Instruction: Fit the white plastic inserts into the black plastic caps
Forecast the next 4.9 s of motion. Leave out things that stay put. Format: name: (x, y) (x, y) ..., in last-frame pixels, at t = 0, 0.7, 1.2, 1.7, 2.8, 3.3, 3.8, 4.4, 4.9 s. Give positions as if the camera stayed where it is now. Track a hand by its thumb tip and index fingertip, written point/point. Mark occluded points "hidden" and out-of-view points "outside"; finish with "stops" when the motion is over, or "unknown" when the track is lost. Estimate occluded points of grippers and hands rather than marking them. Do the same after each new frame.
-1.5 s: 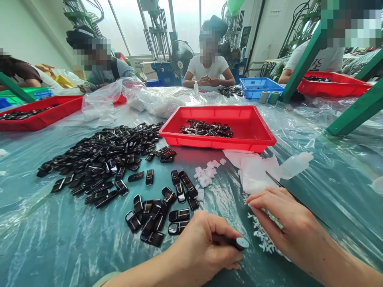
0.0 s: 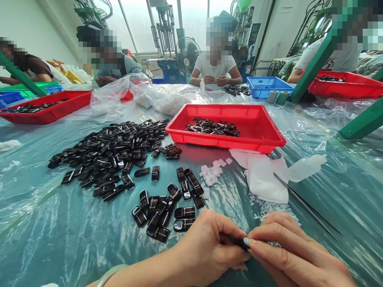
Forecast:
black plastic cap: (241, 242) (242, 238) (238, 229) (214, 129) hidden hidden hidden hidden hidden
black plastic cap: hidden hidden hidden hidden (207, 201) (245, 236) (247, 228) (232, 215) (223, 213)
white plastic insert: (246, 241) (242, 220) hidden hidden hidden hidden hidden hidden hidden
left hand: (247, 256)/(258, 262) (252, 225)/(246, 253) (248, 218)/(244, 235) (222, 121)/(221, 125) (213, 198)/(209, 195) (262, 232)/(255, 220) (245, 209)/(237, 227) (238, 206)/(237, 214) (226, 196)/(218, 214)
right hand: (264, 250)/(254, 254) (253, 246)/(244, 214) (253, 240)/(246, 206) (252, 243)/(238, 214) (253, 238)/(237, 222) (256, 251)/(242, 208) (256, 244)/(246, 205) (256, 249)/(242, 212) (255, 249)/(243, 226)

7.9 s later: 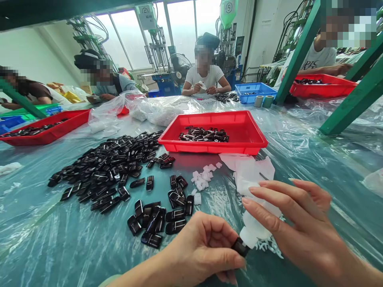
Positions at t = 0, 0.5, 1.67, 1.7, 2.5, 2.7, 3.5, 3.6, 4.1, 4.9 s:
black plastic cap: (241, 248) (240, 249) (244, 253) (244, 253) (242, 251) (243, 251) (243, 253) (243, 253) (242, 252) (244, 256)
left hand: (250, 262)/(242, 254) (253, 264)/(241, 255) (256, 268)/(242, 259) (255, 268)/(242, 259) (251, 263)/(245, 257) (251, 264)/(243, 258) (251, 265)/(244, 258) (251, 266)/(244, 259) (250, 265)/(244, 259) (253, 270)/(245, 260)
right hand: (274, 210)/(247, 208) (273, 220)/(246, 212) (275, 223)/(246, 210) (276, 223)/(246, 210) (271, 209)/(247, 207) (270, 209)/(246, 206) (271, 209)/(247, 206) (271, 211)/(247, 207) (271, 210)/(247, 207) (270, 213)/(246, 209)

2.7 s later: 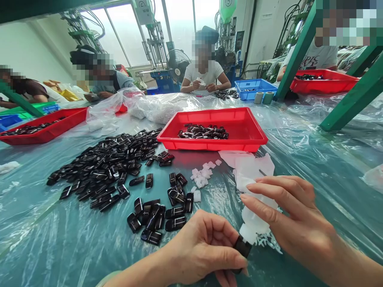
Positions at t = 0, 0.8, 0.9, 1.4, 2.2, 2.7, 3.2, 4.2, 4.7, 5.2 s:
black plastic cap: (242, 247) (242, 249) (243, 249) (241, 248) (243, 252) (238, 247) (237, 248) (231, 232) (228, 229) (224, 230)
translucent squeeze bottle: (257, 216) (257, 218) (258, 218) (259, 218) (258, 219) (261, 184) (282, 161) (290, 158) stops
left hand: (250, 260)/(242, 254) (250, 260)/(243, 254) (250, 262)/(243, 255) (249, 261)/(243, 255) (252, 265)/(244, 256) (251, 262)/(245, 251) (248, 260)/(244, 251) (244, 245)/(234, 234) (243, 253)/(241, 238) (231, 243)/(250, 229)
right hand: (269, 205)/(245, 203) (271, 205)/(246, 203) (271, 207)/(246, 204) (270, 206)/(246, 204) (269, 209)/(246, 206) (262, 184)/(254, 171) (277, 164)/(271, 160) (282, 159)/(287, 156) stops

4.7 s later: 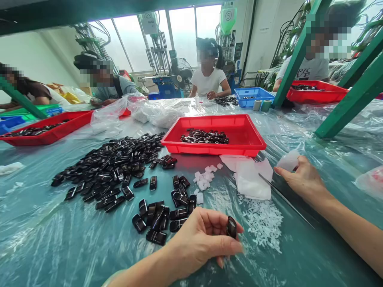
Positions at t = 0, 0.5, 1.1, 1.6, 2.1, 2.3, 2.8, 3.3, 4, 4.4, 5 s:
black plastic cap: (231, 228) (228, 228) (232, 231) (237, 234) (239, 237) (240, 240) (243, 243) (244, 244) (241, 239) (236, 230) (227, 222)
translucent squeeze bottle: (288, 163) (287, 162) (290, 160) (263, 186) (259, 205) (259, 208) (259, 213) (259, 213) (257, 209) (285, 160) (286, 164)
left hand: (245, 249)/(243, 237) (234, 239)/(251, 227) (241, 239)/(252, 236) (246, 245)/(256, 245) (248, 250)/(258, 249) (249, 251)/(259, 252) (251, 254)/(260, 257) (248, 253)/(259, 257) (249, 250)/(257, 252) (249, 241)/(249, 236) (244, 234)/(239, 229)
right hand: (278, 164)/(283, 161) (279, 163)/(283, 160) (280, 160)/(286, 158) (269, 183)/(258, 173) (278, 195)/(250, 191) (275, 202)/(249, 196) (275, 206)/(248, 201) (275, 205)/(248, 201) (271, 197)/(249, 193) (272, 165)/(278, 161) (280, 159)/(298, 143)

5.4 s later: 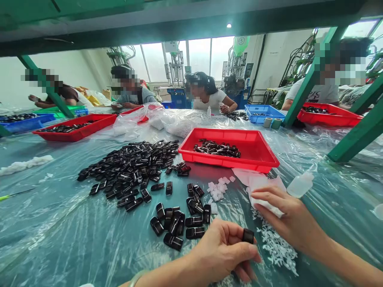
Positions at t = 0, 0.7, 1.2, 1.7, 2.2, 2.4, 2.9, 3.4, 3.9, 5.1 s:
black plastic cap: (248, 238) (248, 244) (249, 243) (245, 244) (240, 237) (243, 238) (238, 240) (240, 240) (241, 237) (243, 233)
white plastic insert: hidden hidden hidden hidden (242, 219) (247, 222) (244, 237) (244, 238) (244, 235) (243, 225)
left hand: (266, 251)/(259, 253) (261, 260)/(255, 259) (260, 256)/(255, 254) (255, 256)/(251, 261) (243, 248)/(235, 250) (246, 246)/(239, 254) (250, 251)/(254, 258) (251, 247)/(249, 262) (254, 244)/(247, 262) (248, 245)/(249, 244)
right hand: (259, 202)/(252, 198) (216, 198)/(219, 195) (219, 199)/(220, 196) (222, 194)/(223, 191) (246, 217)/(239, 223) (252, 222)/(247, 231) (253, 240)/(246, 245) (254, 238)/(247, 242) (255, 235)/(249, 241) (263, 216)/(260, 226)

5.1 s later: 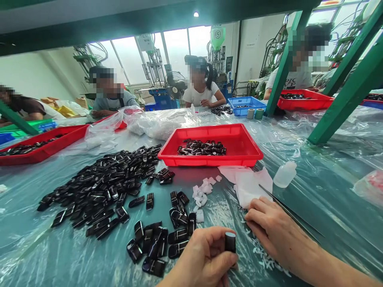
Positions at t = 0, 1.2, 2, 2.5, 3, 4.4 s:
black plastic cap: (230, 243) (234, 244) (244, 267) (247, 274) (247, 276) hidden
white plastic insert: (230, 234) (234, 236) (250, 263) (253, 272) (252, 274) hidden
left hand: (236, 258)/(238, 256) (245, 256)/(245, 257) (247, 279)/outside (253, 286)/outside outside (194, 235)/(197, 232)
right hand: (252, 218)/(249, 229) (249, 224)/(252, 238) (251, 262)/(260, 268) (255, 276)/(259, 275) (255, 284)/(256, 277) (238, 245)/(245, 258)

